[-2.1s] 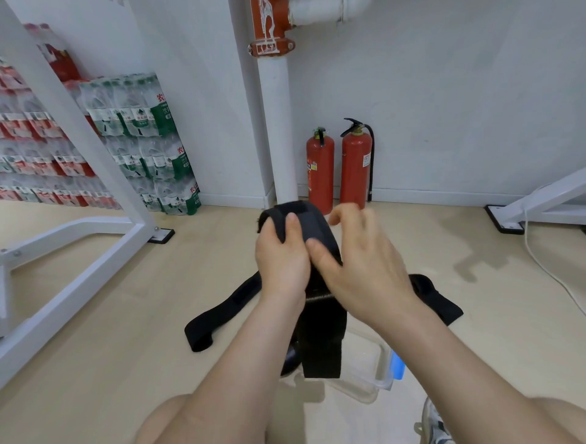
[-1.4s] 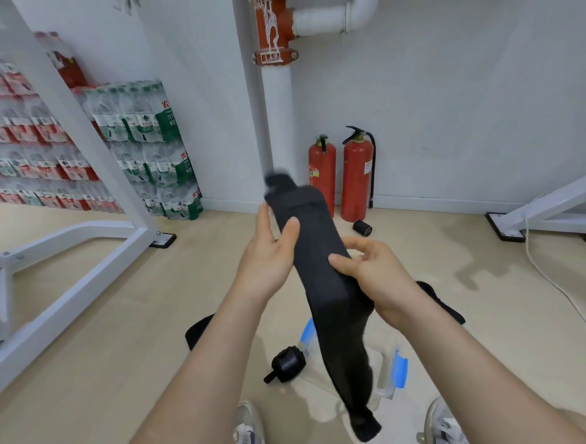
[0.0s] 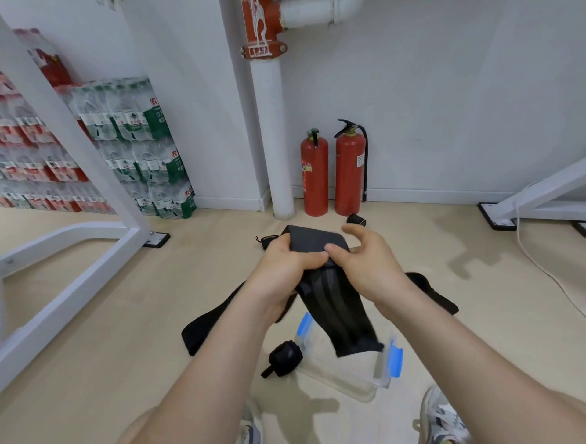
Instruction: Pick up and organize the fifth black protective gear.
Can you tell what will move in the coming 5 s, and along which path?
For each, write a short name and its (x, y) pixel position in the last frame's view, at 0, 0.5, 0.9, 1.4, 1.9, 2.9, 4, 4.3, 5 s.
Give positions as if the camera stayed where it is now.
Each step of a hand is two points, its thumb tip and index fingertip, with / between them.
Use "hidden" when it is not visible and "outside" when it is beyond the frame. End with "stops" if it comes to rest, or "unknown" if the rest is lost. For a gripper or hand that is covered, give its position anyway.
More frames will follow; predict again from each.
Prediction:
black wrist wraps with grey stripes: (322, 270) (315, 268) (321, 260) (318, 243) (307, 238) (310, 237) (305, 236) (306, 237) (311, 239)
left hand: (324, 255)/(322, 240) (304, 249)/(295, 229) (334, 279)/(329, 258) (295, 260)/(294, 245) (295, 265)/(292, 236) (293, 251)/(293, 246) (284, 254)/(279, 251) (292, 250)/(289, 248) (284, 250)/(284, 245)
right hand: (324, 241)/(334, 224) (323, 261)/(310, 245) (348, 230)/(337, 217) (332, 221)/(355, 192) (297, 269)/(331, 203) (298, 268)/(325, 202) (305, 262)/(317, 203) (304, 265)/(319, 207) (313, 256)/(324, 206)

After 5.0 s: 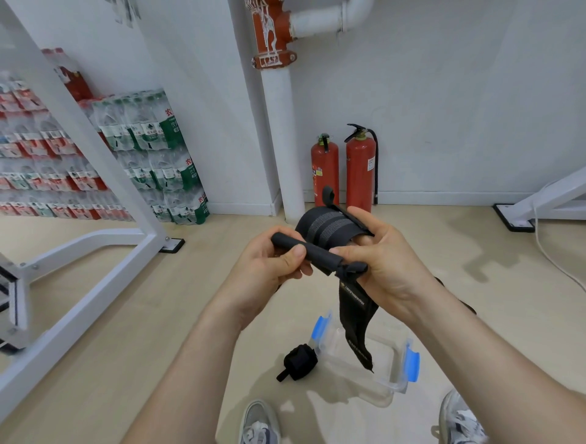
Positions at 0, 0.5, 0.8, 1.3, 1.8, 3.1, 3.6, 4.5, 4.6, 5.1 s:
black wrist wraps with grey stripes: (328, 243) (323, 237) (326, 235) (329, 240) (327, 243) (322, 252) (328, 246) (319, 253) (320, 250) (320, 246)
left hand: (302, 253)/(302, 249) (315, 245)/(303, 249) (316, 239)/(301, 244) (330, 267)/(325, 246) (333, 271)/(322, 252) (318, 239)/(296, 222) (337, 279)/(312, 200) (322, 271)/(316, 250) (325, 261)/(312, 253) (318, 246)/(303, 250)
right hand: (330, 259)/(339, 210) (324, 252)/(346, 208) (329, 250)/(351, 203) (335, 253)/(345, 206) (329, 260)/(339, 207) (324, 252)/(320, 234) (326, 263)/(320, 237) (324, 263)/(318, 226) (324, 256)/(321, 222) (320, 258)/(333, 212)

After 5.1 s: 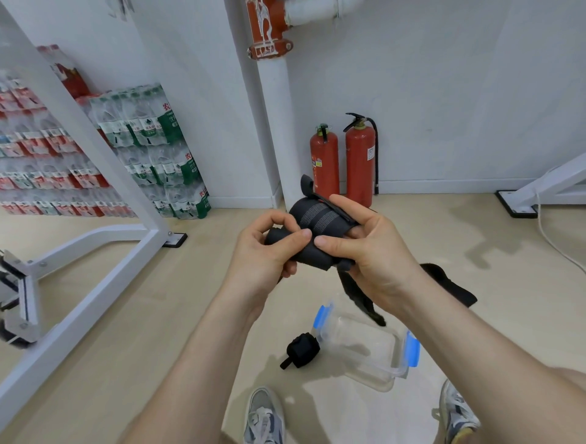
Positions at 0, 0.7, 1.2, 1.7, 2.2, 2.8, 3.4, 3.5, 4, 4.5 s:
black wrist wraps with grey stripes: (315, 233) (322, 235) (319, 240) (317, 241) (311, 245) (315, 244) (309, 243) (310, 244) (315, 262) (328, 242)
left hand: (313, 233)/(298, 237) (320, 254)/(315, 233) (319, 234)/(305, 237) (315, 240)/(304, 237) (310, 249)/(295, 240) (312, 229)/(304, 233) (305, 228)/(296, 237) (303, 227)/(294, 241) (303, 254)/(310, 244) (315, 277)/(318, 232)
right hand: (315, 245)/(328, 200) (328, 238)/(331, 201) (324, 247)/(326, 212) (317, 258)/(327, 209) (320, 254)/(316, 211) (310, 250)/(310, 217) (318, 245)/(310, 217) (315, 245)/(308, 220) (321, 261)/(311, 249) (341, 227)/(321, 231)

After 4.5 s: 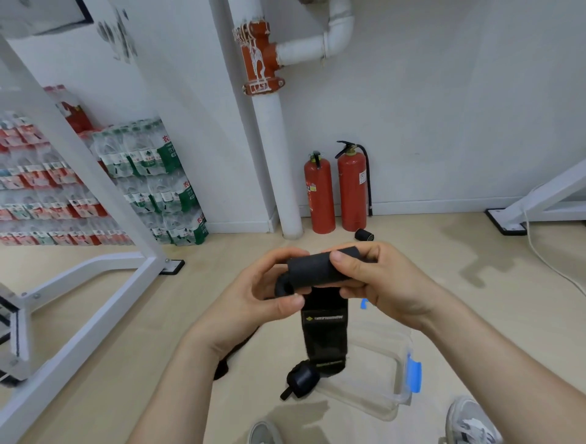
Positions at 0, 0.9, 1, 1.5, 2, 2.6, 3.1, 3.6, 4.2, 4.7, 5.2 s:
black wrist wraps with grey stripes: (320, 272) (316, 282) (312, 282) (312, 268) (308, 270) (332, 266) (327, 288) (320, 267) (325, 275) (320, 283) (333, 291)
left hand: (309, 306)/(311, 262) (306, 271)/(291, 259) (303, 268)/(287, 260) (310, 268)/(300, 249) (310, 264)/(291, 248) (318, 261)/(334, 281) (330, 278)/(321, 259) (301, 258)/(299, 252) (327, 273)/(315, 247) (331, 273)/(319, 262) (338, 295)/(337, 256)
right hand: (331, 257)/(314, 261) (324, 270)/(311, 262) (327, 269)/(310, 266) (320, 257)/(312, 261) (316, 267)/(316, 243) (320, 262)/(348, 217) (323, 291)/(320, 238) (339, 255)/(324, 262) (330, 253)/(321, 254) (325, 253)/(317, 241) (331, 254)/(317, 271)

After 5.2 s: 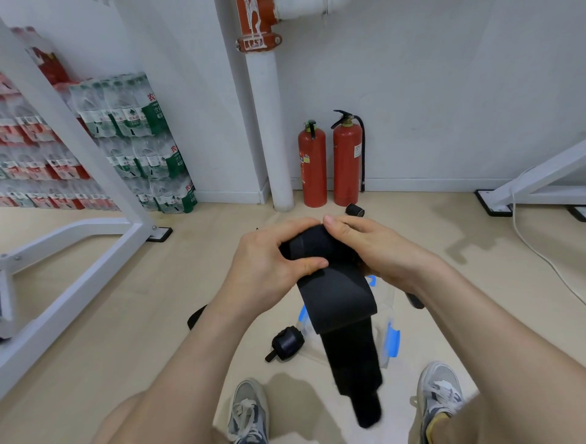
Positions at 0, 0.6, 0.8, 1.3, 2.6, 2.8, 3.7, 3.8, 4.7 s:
black wrist wraps with grey stripes: (322, 255) (319, 277) (331, 250) (352, 229) (334, 244) (329, 241) (326, 251) (318, 259) (321, 250)
left hand: (327, 259)/(328, 219) (330, 286)/(341, 249) (319, 262)/(295, 230) (344, 283)/(319, 285) (283, 317)/(283, 306) (308, 315)/(310, 270) (336, 262)/(327, 239) (340, 250)/(323, 242) (321, 253)/(301, 226)
right hand: (323, 217)/(307, 234) (324, 304)/(314, 288) (333, 272)/(331, 257) (359, 232)/(361, 225) (343, 249)/(341, 232) (335, 252)/(335, 235) (336, 263)/(334, 246) (332, 271)/(329, 254) (320, 230)/(317, 243)

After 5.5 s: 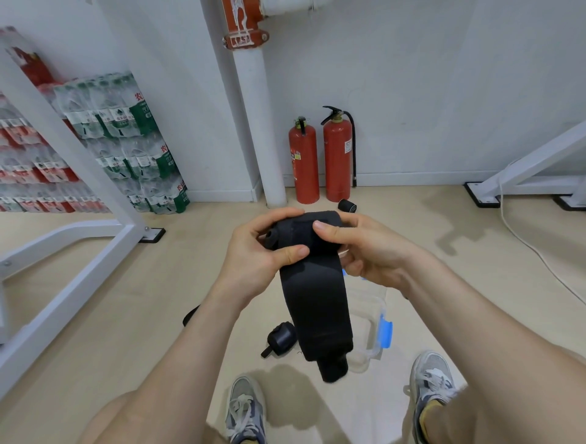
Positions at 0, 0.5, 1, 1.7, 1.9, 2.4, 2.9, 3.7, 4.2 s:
black wrist wraps with grey stripes: (308, 242) (308, 240) (304, 242) (301, 241) (302, 241) (305, 236) (326, 218) (301, 236) (297, 225)
left hand: (309, 254)/(306, 214) (303, 222)/(309, 224) (297, 233)/(301, 225) (307, 238)/(295, 215) (308, 234)/(290, 212) (293, 231)/(295, 220) (295, 239)/(278, 176) (282, 212)/(288, 214) (277, 210)/(285, 218)
right hand: (314, 222)/(308, 230) (311, 222)/(309, 215) (302, 243)/(303, 214) (307, 240)/(296, 221) (309, 235)/(301, 214) (314, 225)/(305, 208) (341, 195)/(318, 196) (319, 249)/(308, 246) (311, 233)/(295, 240)

